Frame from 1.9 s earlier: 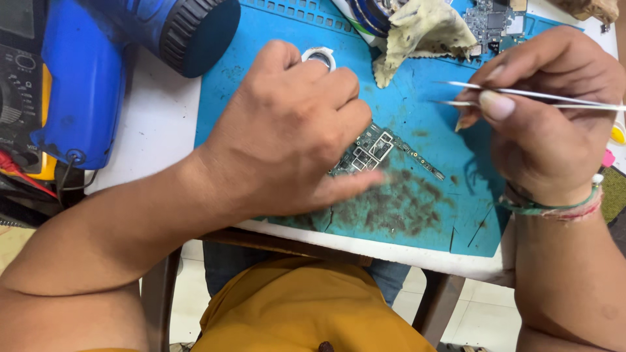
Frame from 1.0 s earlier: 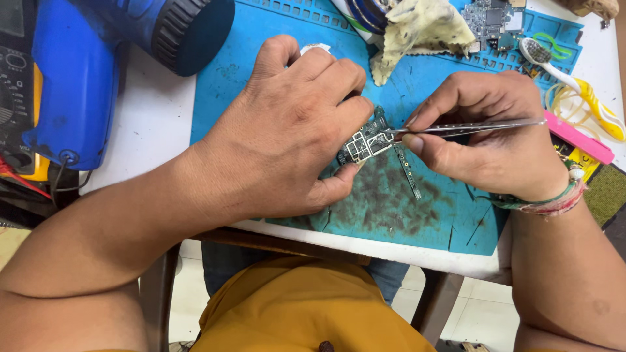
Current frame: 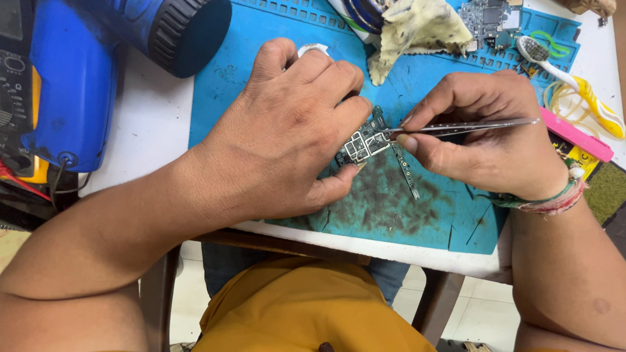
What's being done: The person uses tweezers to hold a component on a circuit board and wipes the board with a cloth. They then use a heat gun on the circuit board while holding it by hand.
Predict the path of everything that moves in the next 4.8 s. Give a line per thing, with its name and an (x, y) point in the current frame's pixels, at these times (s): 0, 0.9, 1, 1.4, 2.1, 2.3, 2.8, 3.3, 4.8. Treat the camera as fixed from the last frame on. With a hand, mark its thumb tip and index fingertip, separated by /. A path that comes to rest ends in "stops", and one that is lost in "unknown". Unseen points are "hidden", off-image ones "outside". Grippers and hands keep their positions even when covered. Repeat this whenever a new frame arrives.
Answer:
metal tweezers: (462, 127) (458, 130) (457, 131) (453, 132) stops
left hand: (353, 169)/(357, 118) (343, 168)/(362, 117) (343, 169)/(363, 119) (346, 167)/(349, 131) stops

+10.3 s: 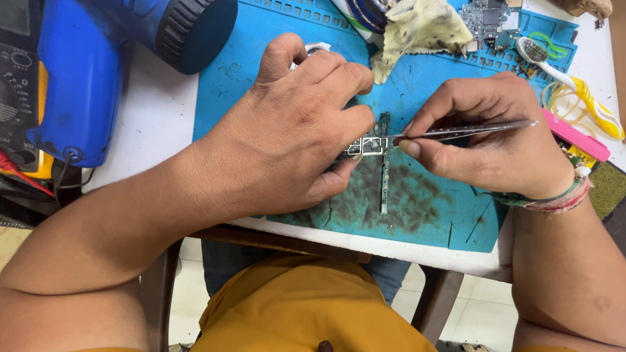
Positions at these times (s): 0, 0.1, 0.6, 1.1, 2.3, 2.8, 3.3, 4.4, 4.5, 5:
metal tweezers: (459, 130) (459, 129) (460, 129) (460, 131) (460, 128) (460, 132) (460, 137) (448, 139) stops

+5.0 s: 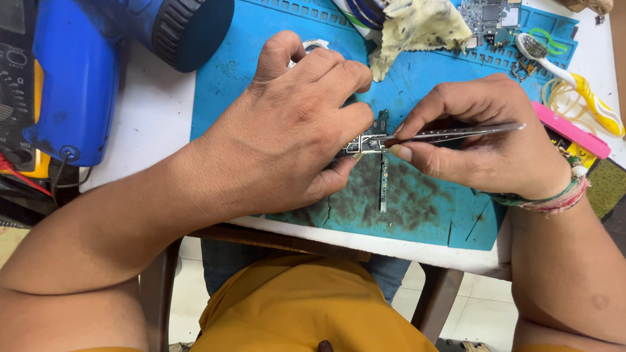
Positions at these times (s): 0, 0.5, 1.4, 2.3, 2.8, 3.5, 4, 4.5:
metal tweezers: (446, 133) (445, 130) (445, 129) (449, 132) (445, 133) (452, 132) (544, 72) (546, 78)
left hand: (348, 163)/(352, 124) (348, 164)/(353, 125) (348, 165)/(354, 124) (347, 164)/(353, 125) (347, 162)/(353, 123) (358, 139)/(341, 131) (363, 143)/(338, 126) (362, 149)/(336, 134)
right hand: (408, 154)/(408, 141) (407, 150)/(409, 138) (405, 149)/(409, 137) (407, 151)/(408, 137) (406, 152)/(405, 136) (404, 137)/(417, 126) (506, 65)/(539, 47) (511, 63)/(541, 46)

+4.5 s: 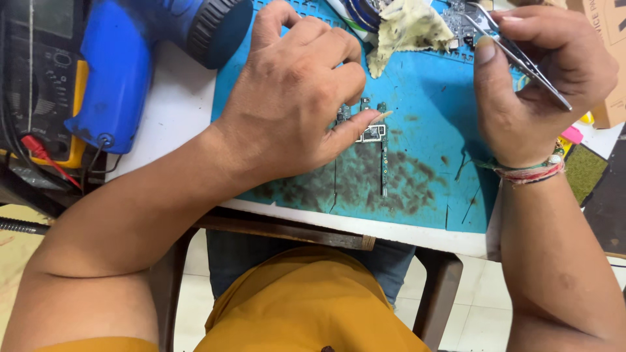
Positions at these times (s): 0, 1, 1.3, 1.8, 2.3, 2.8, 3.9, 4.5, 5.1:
metal tweezers: (520, 59) (464, 88) (489, 86) (515, 103) (446, 137) (403, 114) (437, 110) (433, 116) (432, 112)
circuit board with metal shield frames and a long thin arm: (367, 131) (367, 131) (367, 131) (367, 131) (367, 131) (367, 131) (354, 124) stops
stained pale yellow cloth: (408, 29) (408, 29) (418, 22) (372, 129) (381, 106) (382, 109) (400, 154) (394, 157) (392, 155)
left hand: (366, 120)/(342, 105) (367, 124)/(348, 96) (370, 117)/(365, 73) (346, 127)/(401, 114) (362, 113)/(396, 76) (350, 151)/(398, 71) (344, 142)/(341, 109) (341, 140)/(348, 103) (341, 140)/(347, 102)
right hand: (491, 49)/(514, 32) (457, 75)/(459, 73) (474, 72)/(477, 68) (493, 114)/(497, 98) (430, 116)/(444, 121) (368, 125)/(392, 103) (412, 128)/(408, 116) (408, 131)/(401, 116) (401, 130)/(397, 114)

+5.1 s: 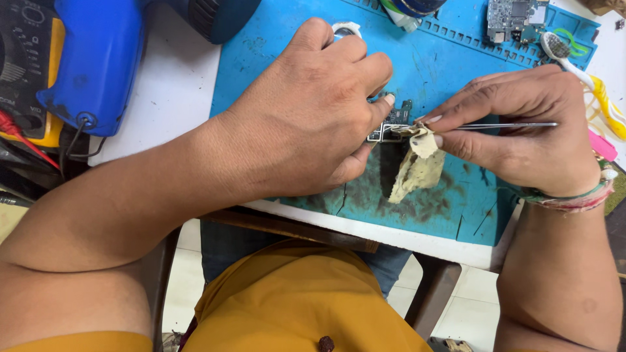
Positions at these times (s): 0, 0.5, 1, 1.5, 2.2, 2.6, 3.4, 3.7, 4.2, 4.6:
metal tweezers: (477, 126) (476, 128) (479, 126) (478, 128) (481, 122) (478, 121) (487, 126) (485, 126) (485, 127) (490, 121)
left hand: (369, 146)/(381, 103) (380, 135)/(364, 114) (378, 136)/(366, 112) (377, 136)/(366, 114) (370, 142)/(378, 108) (373, 141)/(376, 110) (377, 137)/(371, 112) (377, 138)/(372, 112) (378, 136)/(368, 113) (377, 136)/(367, 114)
right hand: (437, 141)/(436, 123) (436, 140)/(436, 123) (439, 140)/(438, 123) (437, 138)/(438, 123) (440, 133)/(443, 120) (438, 135)/(438, 121) (445, 141)/(446, 126) (444, 143)/(444, 127) (447, 144)/(446, 129) (451, 138)/(452, 125)

